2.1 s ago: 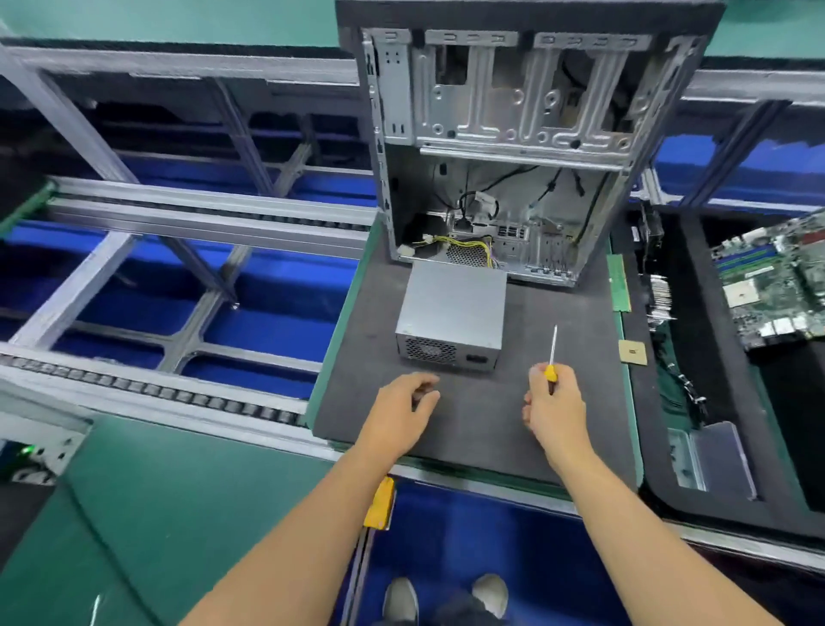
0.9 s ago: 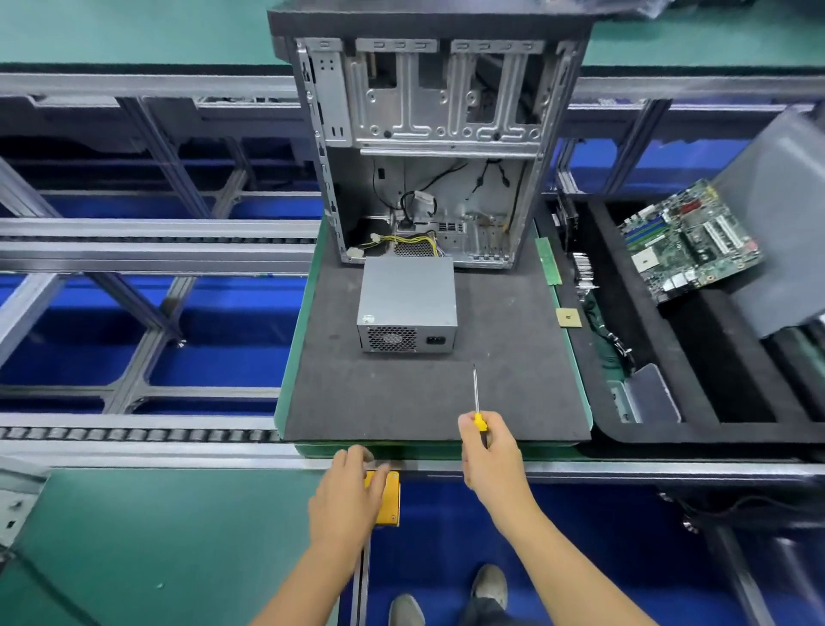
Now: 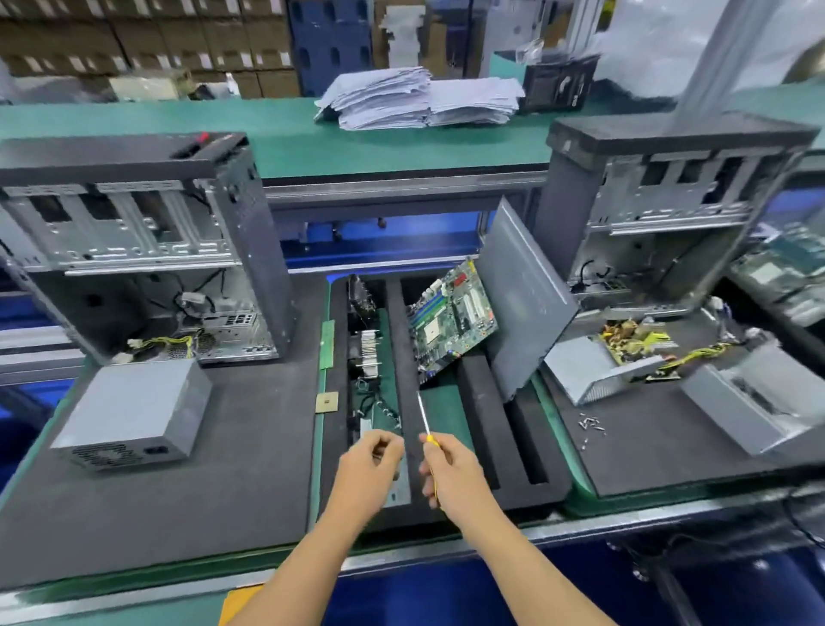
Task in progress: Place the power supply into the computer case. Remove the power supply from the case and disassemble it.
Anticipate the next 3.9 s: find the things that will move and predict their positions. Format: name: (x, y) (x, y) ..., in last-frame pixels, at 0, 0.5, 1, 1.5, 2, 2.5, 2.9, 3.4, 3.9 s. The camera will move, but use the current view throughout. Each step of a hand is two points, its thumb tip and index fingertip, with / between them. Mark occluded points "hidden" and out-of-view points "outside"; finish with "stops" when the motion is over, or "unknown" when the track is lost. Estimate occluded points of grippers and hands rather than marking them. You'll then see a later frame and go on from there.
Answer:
yellow-handled screwdriver: (429, 441) (475, 441) (511, 422) (474, 396) (421, 384) (375, 416) (336, 420) (353, 426) (336, 438)
perforated metal power supply base: (597, 367) (597, 367) (597, 367) (597, 367) (325, 349) (261, 369) (247, 382) (257, 391) (257, 391)
left hand: (398, 440)/(403, 450) (430, 432)/(433, 447) (412, 423)/(419, 433) (370, 393)/(371, 398) (331, 399)/(326, 393) (277, 417)/(267, 407) (238, 418)/(222, 405) (185, 450)/(189, 440) (208, 470)/(215, 456)
right hand: (426, 442)/(413, 438) (469, 447)/(462, 443) (494, 416)/(500, 438) (462, 393)/(462, 412) (408, 390)/(415, 392) (364, 423)/(380, 421) (324, 425)/(337, 427) (336, 428)/(351, 438) (323, 452)/(335, 450)

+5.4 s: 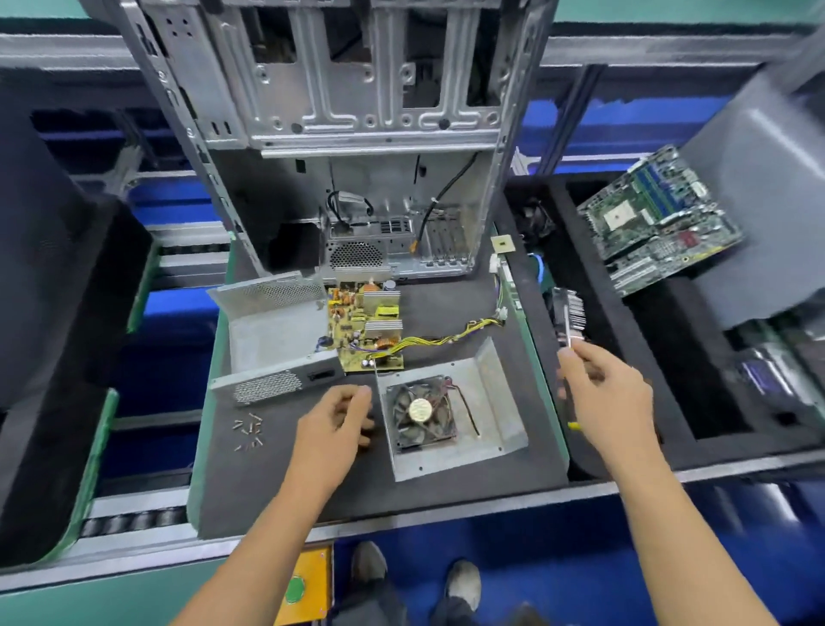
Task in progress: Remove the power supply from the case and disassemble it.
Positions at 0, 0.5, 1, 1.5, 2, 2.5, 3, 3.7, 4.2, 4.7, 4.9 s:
yellow-handled screwdriver: (571, 368) (516, 388) hidden hidden hidden hidden hidden hidden hidden hidden hidden
black cooling fan: (420, 413) (420, 413) (415, 403) (558, 326) (536, 319) stops
perforated metal power supply base: (275, 338) (275, 338) (275, 338) (275, 338) (279, 332) (278, 334) (328, 317) (344, 312) (354, 308) (361, 307) (360, 303)
yellow circuit board with wires: (365, 327) (365, 327) (365, 327) (365, 327) (365, 327) (363, 325) (414, 285) (408, 269) (427, 261) stops
left hand: (364, 390)/(373, 391) (387, 394)/(380, 388) (389, 396)/(380, 388) (370, 380)/(369, 376) (287, 357)/(277, 354) (287, 369)/(287, 369) (330, 350)/(330, 352) (339, 333)/(340, 338) (345, 262)/(343, 281) (384, 307)/(350, 283) (385, 306)/(347, 286)
right hand: (564, 352)/(555, 346) (540, 339)/(537, 360) (428, 425)/(397, 350) (531, 344)/(579, 293) (399, 299)/(400, 271) (393, 294)/(377, 292) (446, 259)/(440, 262) (445, 243)/(434, 250) (461, 238)/(453, 242) stops

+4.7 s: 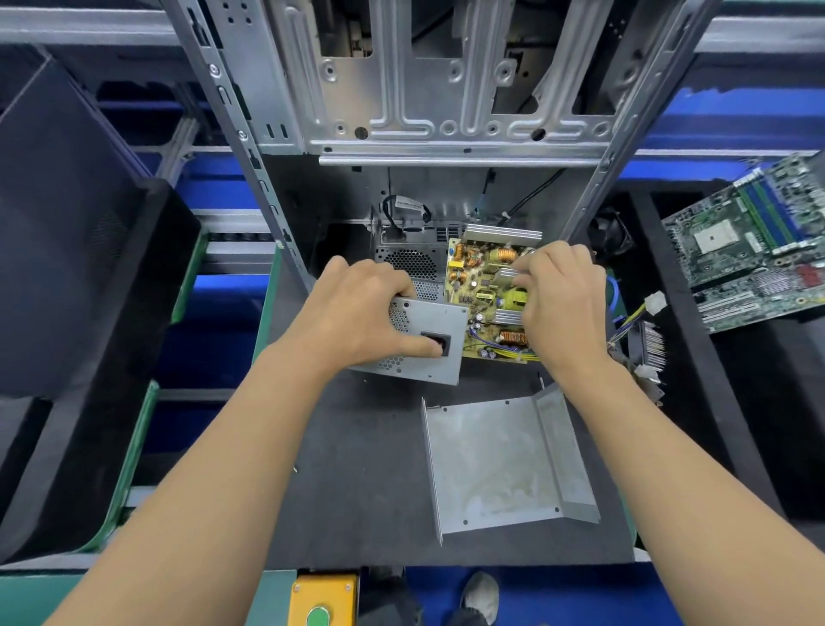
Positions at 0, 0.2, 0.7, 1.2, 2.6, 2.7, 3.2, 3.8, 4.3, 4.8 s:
grey metal power supply cover: (507, 462) (507, 462) (507, 462) (507, 462) (507, 462) (507, 462) (507, 462) (507, 462) (515, 470) (727, 361)
perforated metal power supply base: (412, 333) (412, 327) (399, 324) (389, 338) (413, 381) (415, 380) (422, 376) (414, 376) (416, 348) (431, 374)
yellow circuit board with wires: (492, 293) (495, 291) (491, 298) (495, 297) (420, 359) (423, 359) (429, 358) (423, 364) (425, 328) (437, 358)
left hand: (444, 347)/(404, 309) (444, 343)/(400, 312) (420, 377)/(383, 370) (401, 384)/(387, 398) (364, 331)/(349, 312) (384, 330)/(370, 319) (368, 324)/(361, 349) (420, 399)/(409, 365) (395, 370)/(390, 362) (422, 414)/(419, 404)
right hand: (533, 267)/(524, 271) (537, 266)/(526, 269) (542, 268)/(527, 277) (553, 287)/(526, 293) (484, 294)/(487, 275) (488, 336)/(503, 310) (486, 348)/(505, 337) (542, 393)/(575, 385) (592, 410)/(609, 420) (809, 413)/(793, 409)

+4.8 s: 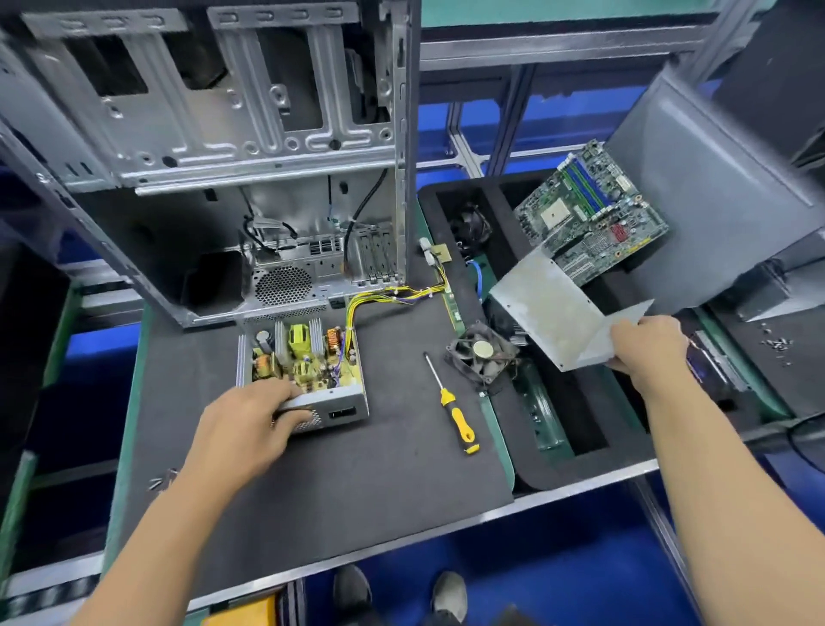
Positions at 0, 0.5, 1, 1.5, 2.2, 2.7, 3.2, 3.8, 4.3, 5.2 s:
grey metal power supply cover: (565, 312) (543, 292) (558, 301) stops
perforated metal power supply base: (302, 374) (309, 376) (309, 382) (310, 387) (308, 385) (309, 387) (312, 386) (312, 387) (310, 389) (314, 410)
yellow circuit board with wires: (303, 358) (311, 364) (306, 371) (308, 378) (307, 375) (303, 373) (305, 370) (303, 370) (302, 373) (315, 383)
left hand: (300, 414)/(294, 404) (321, 429)/(314, 416) (253, 364)/(254, 359) (256, 365)/(268, 373) (259, 364)/(272, 340) (253, 365)/(265, 340) (251, 363)/(250, 334) (258, 365)/(253, 336) (260, 371)/(254, 338) (338, 328)/(332, 335)
right hand: (620, 339)/(613, 339) (590, 286)/(632, 301) (346, 331)/(363, 320) (359, 318)/(366, 339) (412, 287)/(380, 302) (382, 304)/(391, 295) (373, 297)/(382, 289) (386, 282)/(386, 277) (377, 275)/(379, 274) (323, 262)/(316, 279)

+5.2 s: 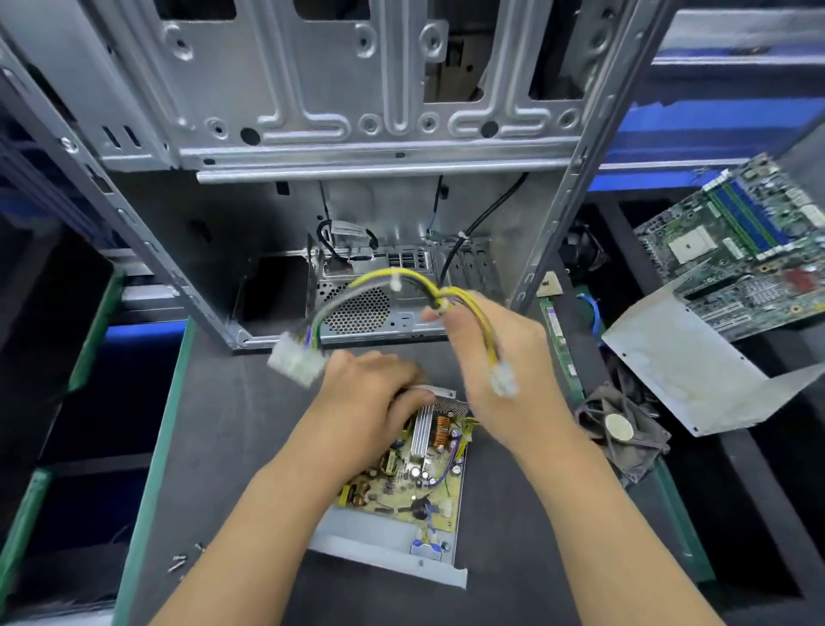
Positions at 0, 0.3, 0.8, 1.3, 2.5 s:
perforated metal power supply base: (397, 497) (396, 495) (391, 474) (393, 465) (393, 463)
yellow circuit board with wires: (410, 467) (407, 468) (399, 453) (389, 451) (385, 442)
left hand: (438, 382)/(423, 387) (437, 386)/(429, 380) (423, 372)/(425, 373) (326, 519)/(325, 409) (322, 510)/(301, 364)
right hand: (449, 300)/(429, 319) (410, 291)/(424, 291) (440, 354)/(444, 346) (428, 452)/(439, 415) (420, 440)/(429, 358)

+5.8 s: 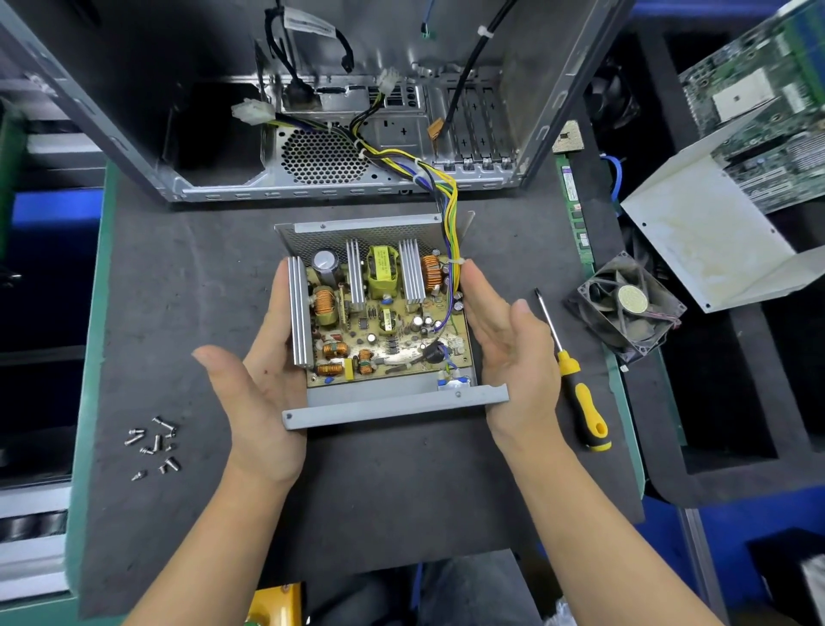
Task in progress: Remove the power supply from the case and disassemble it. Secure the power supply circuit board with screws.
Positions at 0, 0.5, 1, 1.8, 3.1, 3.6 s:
right hand: (508, 302)/(452, 272) (509, 305)/(454, 272) (505, 305)/(452, 275) (384, 396)/(393, 379) (211, 435)/(213, 420) (129, 424)/(149, 422)

